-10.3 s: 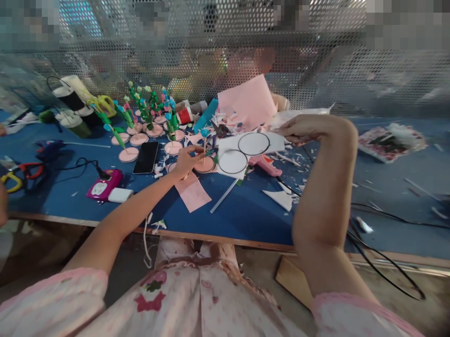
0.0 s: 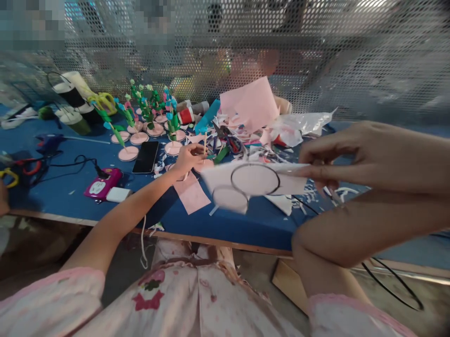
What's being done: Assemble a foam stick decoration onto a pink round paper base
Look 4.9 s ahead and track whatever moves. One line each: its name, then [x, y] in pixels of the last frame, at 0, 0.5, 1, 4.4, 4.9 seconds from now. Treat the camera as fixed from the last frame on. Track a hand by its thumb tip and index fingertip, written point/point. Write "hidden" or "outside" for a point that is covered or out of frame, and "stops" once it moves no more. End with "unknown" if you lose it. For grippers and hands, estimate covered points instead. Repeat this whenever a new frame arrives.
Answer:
white paper sheet with two black rings: [250, 183] [270, 154] [258, 165] [248, 191] hidden
right hand: [293, 166]/[319, 171] [282, 147]/[319, 158] [289, 152]/[312, 159] [288, 165]/[317, 168] unknown

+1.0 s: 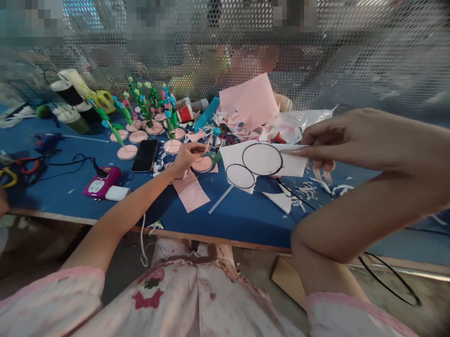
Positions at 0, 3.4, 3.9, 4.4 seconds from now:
white paper sheet with two black rings: [258, 163] [247, 189] hidden hidden
right hand: [289, 150]/[312, 156] [288, 163]/[317, 166] unknown

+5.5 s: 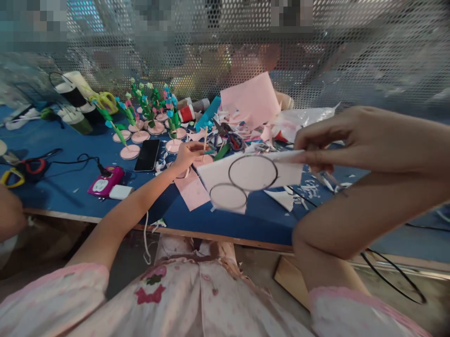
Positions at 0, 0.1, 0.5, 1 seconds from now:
white paper sheet with two black rings: [248, 177] [255, 161] [270, 148] [246, 183]
right hand: [289, 158]/[309, 164] [292, 152]/[313, 160] [287, 143]/[319, 151] [284, 155]/[313, 161]

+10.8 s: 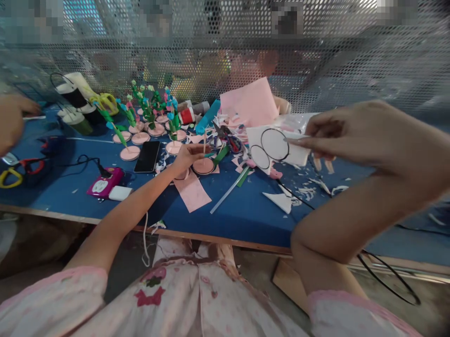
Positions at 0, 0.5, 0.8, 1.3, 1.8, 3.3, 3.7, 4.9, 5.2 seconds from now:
white paper sheet with two black rings: [274, 148] [258, 167] [259, 161] [264, 162] [249, 173] [253, 147] [232, 168] [232, 172] [253, 141]
left hand: [209, 156]/[209, 149] [209, 156]/[210, 149] [209, 156]/[208, 150] [207, 157]/[200, 154] stops
right hand: [286, 146]/[311, 154] [294, 154]/[318, 162] [285, 153]/[307, 161] [300, 149]/[324, 159] [283, 151]/[312, 159] [269, 148]/[294, 156] [256, 151]/[285, 156] [260, 150]/[286, 156] [261, 146]/[291, 156]

